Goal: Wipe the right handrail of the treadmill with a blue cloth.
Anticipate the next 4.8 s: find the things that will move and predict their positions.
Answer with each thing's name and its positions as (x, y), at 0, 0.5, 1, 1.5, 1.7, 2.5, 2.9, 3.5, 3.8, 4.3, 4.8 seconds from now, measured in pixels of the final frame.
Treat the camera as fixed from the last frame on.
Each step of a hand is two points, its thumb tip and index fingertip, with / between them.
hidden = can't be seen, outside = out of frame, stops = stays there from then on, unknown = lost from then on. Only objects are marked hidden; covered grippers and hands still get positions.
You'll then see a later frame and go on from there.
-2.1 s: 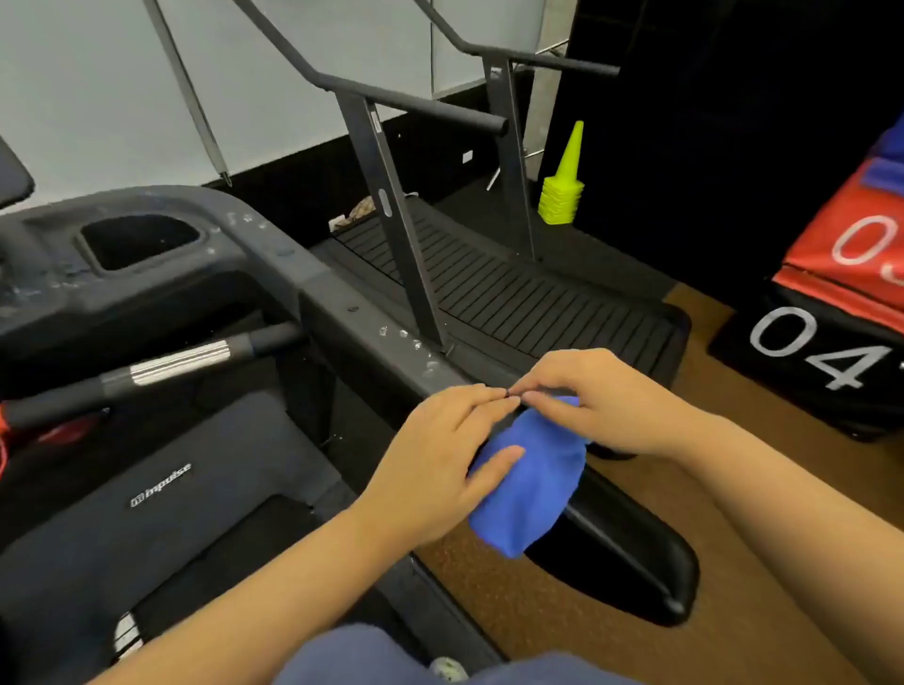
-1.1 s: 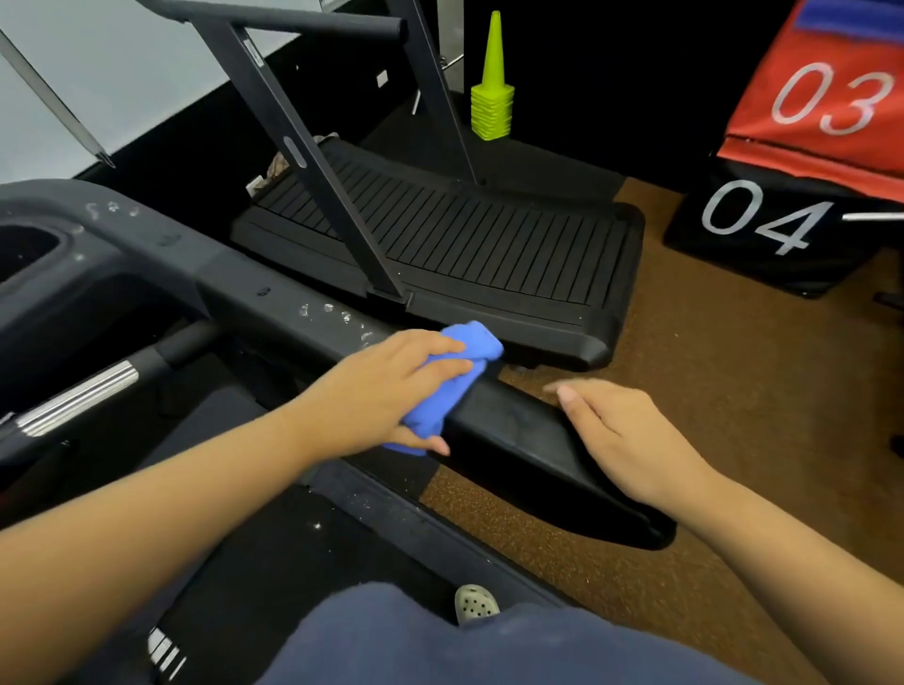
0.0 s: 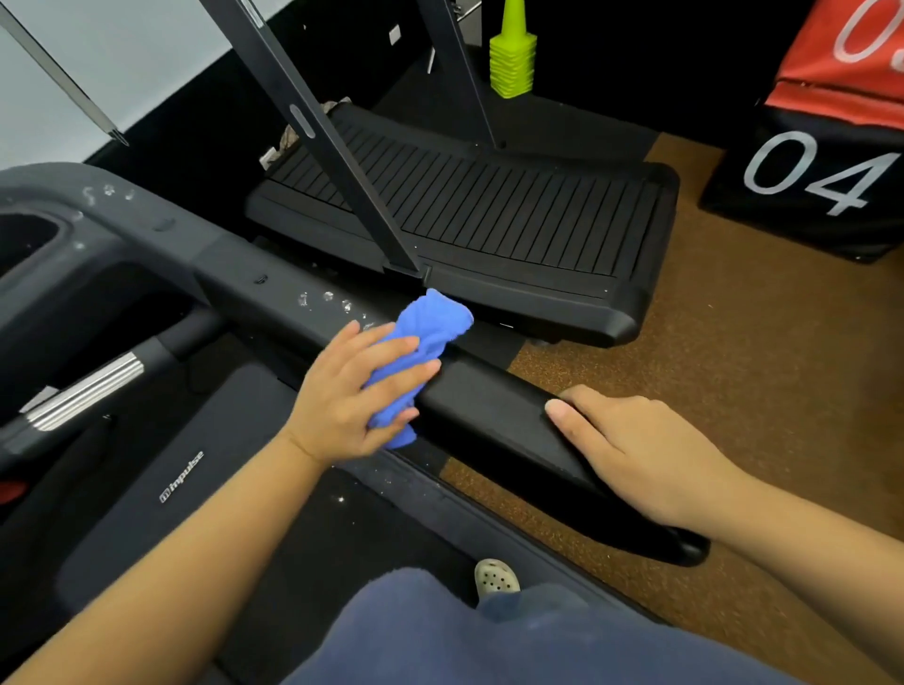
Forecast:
blue cloth: (412, 356) (303, 305) (415, 342) (424, 370) (307, 306) (505, 392) (418, 358) (220, 254) (181, 230) (293, 303) (248, 280)
left hand: (412, 387)/(427, 348) (338, 261)/(354, 277) (447, 295)/(451, 337) (441, 427)/(455, 389) (324, 343)/(338, 300) (553, 359)/(507, 375) (434, 404)/(440, 345) (213, 224)/(222, 220) (191, 193)/(196, 223) (329, 349)/(342, 307) (242, 290)/(258, 256)
right hand: (562, 401)/(552, 420) (563, 417)/(558, 415) (560, 412)/(556, 420) (567, 408)/(549, 421) (556, 402)/(545, 414) (568, 379)/(547, 331) (491, 460)/(479, 355) (388, 403)/(379, 332) (369, 388)/(368, 325) (341, 358)/(345, 300) (331, 356)/(335, 298)

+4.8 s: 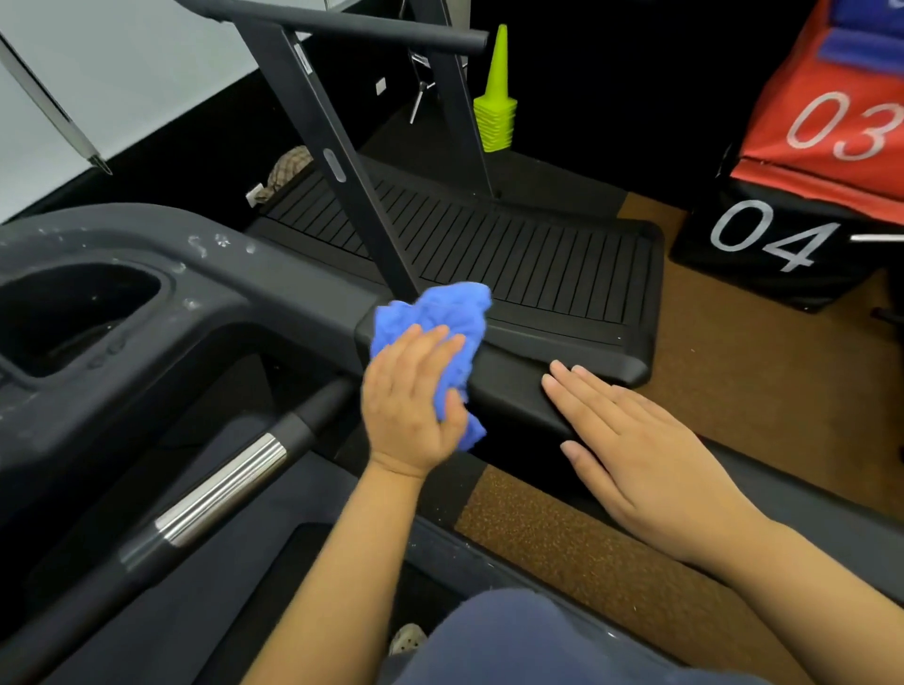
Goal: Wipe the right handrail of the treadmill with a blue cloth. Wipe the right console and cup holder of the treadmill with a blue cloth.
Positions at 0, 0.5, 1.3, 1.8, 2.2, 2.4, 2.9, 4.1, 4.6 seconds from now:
blue cloth: (434, 353) (202, 249) (362, 311) (157, 230) (220, 252) (262, 279) (226, 288) (93, 376) (107, 364)
left hand: (434, 365)/(437, 326) (230, 223)/(228, 222) (381, 304)/(389, 290) (183, 208)/(173, 208) (256, 227)/(262, 239) (299, 257)/(308, 261) (158, 350)/(174, 352) outside outside
right hand: (566, 444)/(548, 376) (559, 440)/(537, 371) (553, 434)/(536, 371) (548, 427)/(529, 368) (548, 438)/(525, 371) (493, 430)/(475, 361) (186, 313)/(190, 224) outside (116, 412)/(56, 370)

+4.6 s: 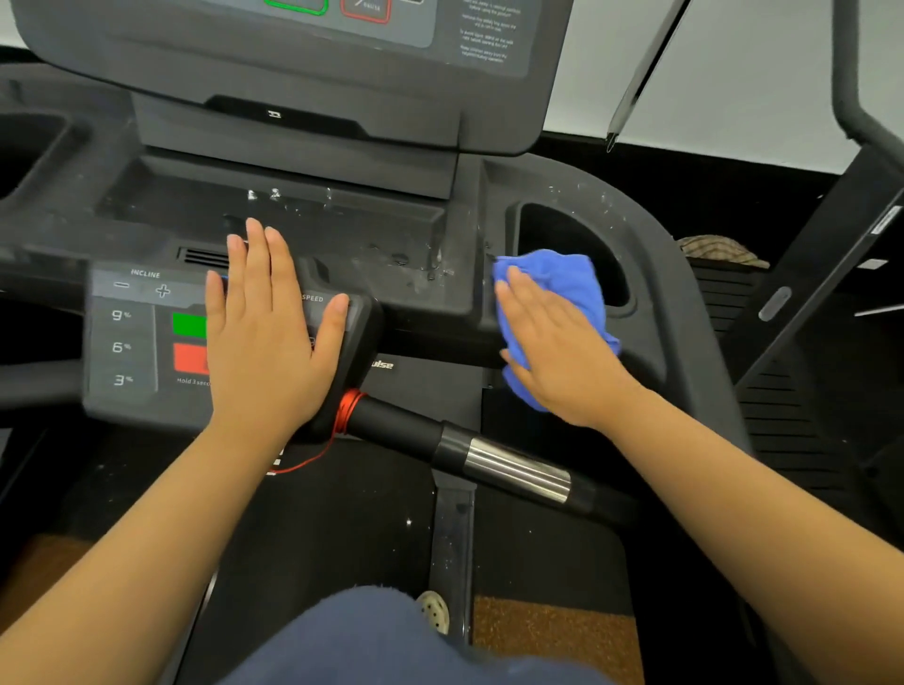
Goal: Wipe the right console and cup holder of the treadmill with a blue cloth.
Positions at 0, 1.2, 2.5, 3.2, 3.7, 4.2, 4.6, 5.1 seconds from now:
blue cloth: (554, 318) (529, 316) (527, 192) (674, 337) (495, 297) (509, 209) (581, 206) (663, 288)
right hand: (523, 347)/(530, 289) (477, 315)/(502, 270) (494, 157)/(503, 169) (641, 331)/(636, 288) (467, 262)/(483, 226) (477, 160)/(476, 179) (543, 185)/(548, 160) (626, 269)/(630, 232)

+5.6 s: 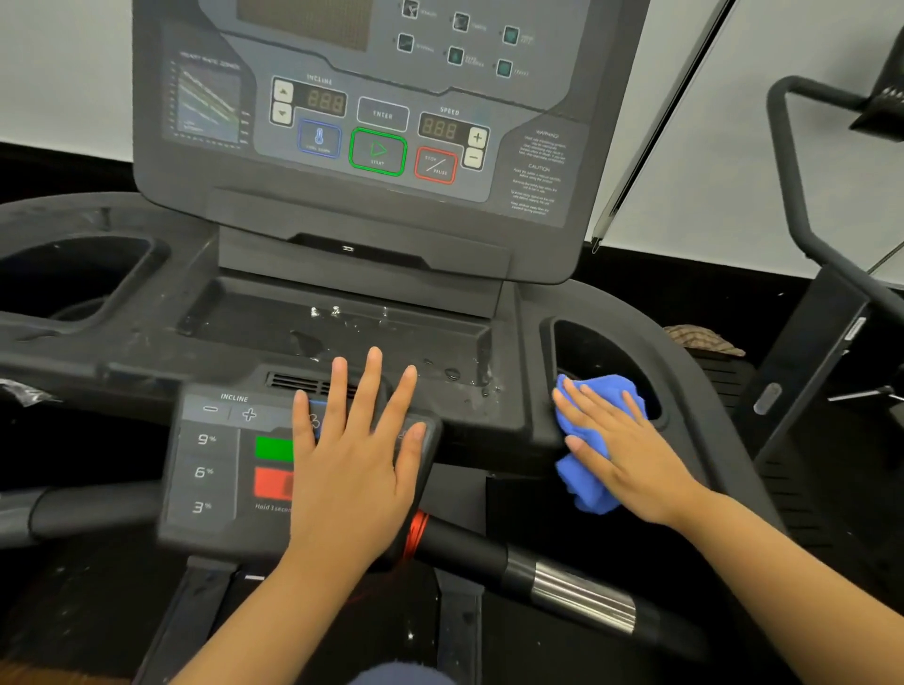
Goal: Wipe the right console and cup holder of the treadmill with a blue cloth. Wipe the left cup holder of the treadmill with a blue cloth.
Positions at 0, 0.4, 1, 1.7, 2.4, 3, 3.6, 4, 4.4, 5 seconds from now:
blue cloth: (596, 435) (541, 392) (562, 326) (702, 439) (516, 413) (496, 348) (533, 438) (563, 429) (576, 431) (576, 409)
left hand: (414, 428)/(402, 372) (411, 427)/(400, 370) (414, 427)/(398, 368) (413, 427)/(397, 369) (414, 425)/(398, 367) (412, 427)/(397, 367) (412, 426)/(396, 366) (431, 423)/(406, 361) (588, 469)/(597, 400) (582, 379)/(601, 367)
right hand: (569, 436)/(551, 388) (510, 342)/(512, 313) (540, 291)/(546, 282) (673, 406)/(703, 399) (495, 398)/(491, 353) (475, 334)/(500, 327) (553, 458)/(524, 409) (568, 456)/(546, 409) (558, 483)/(594, 396) (586, 579)/(586, 505)

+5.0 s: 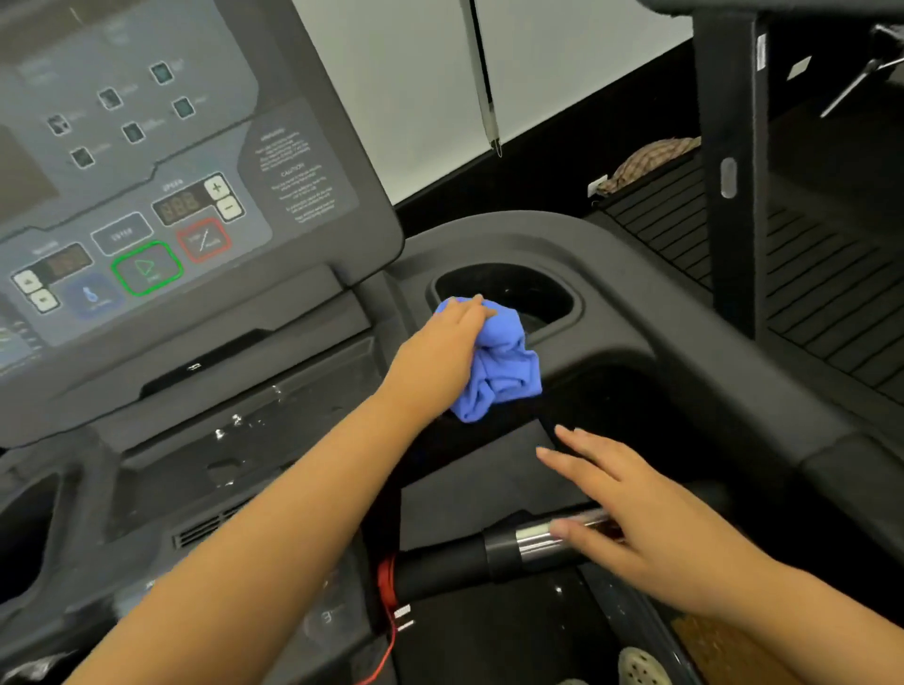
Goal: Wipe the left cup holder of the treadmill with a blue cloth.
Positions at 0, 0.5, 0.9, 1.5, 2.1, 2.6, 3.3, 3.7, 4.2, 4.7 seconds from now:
blue cloth: (490, 356) (510, 298) (489, 305) (482, 336) (463, 313) (472, 299) (559, 242) (590, 258) (565, 260) (477, 269)
left hand: (474, 328)/(490, 301) (480, 301)/(528, 305) (471, 293)/(512, 302) (471, 341)/(474, 351) (487, 317)/(436, 262) (482, 291)/(455, 220) (552, 212)/(495, 210) (587, 232)/(529, 220) (457, 331)/(412, 306) (451, 347)/(391, 321)
right hand: (547, 534)/(523, 455) (549, 553)/(532, 504) (547, 552)/(530, 500) (545, 548)/(528, 495) (547, 552)/(528, 504) (545, 549)/(528, 500) (543, 552)/(523, 490) (611, 358)/(586, 351) (521, 281)/(513, 238) (482, 289)/(464, 289)

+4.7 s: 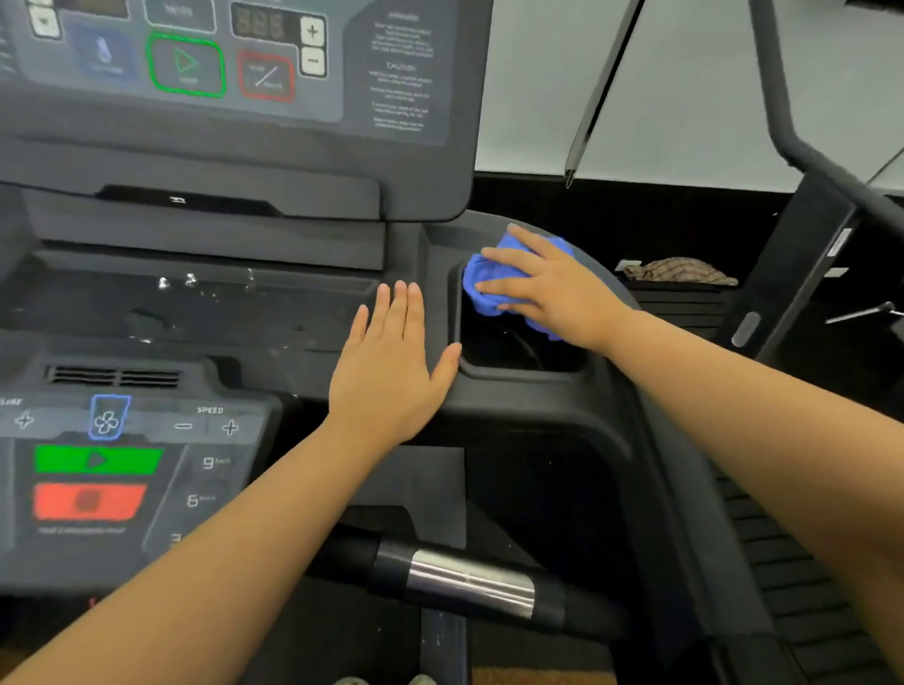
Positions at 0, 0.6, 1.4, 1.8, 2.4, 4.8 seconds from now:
blue cloth: (514, 280) (486, 348) (529, 356) (585, 320) (514, 258) (459, 318)
left hand: (454, 340)/(409, 279) (447, 345)/(420, 284) (443, 342)/(426, 288) (444, 345)/(427, 287) (445, 346)/(431, 292) (439, 344)/(413, 275)
right hand: (507, 300)/(490, 290) (483, 355)/(475, 340) (502, 338)/(515, 367) (593, 287)/(583, 294) (489, 283)/(475, 244) (456, 260)/(446, 288)

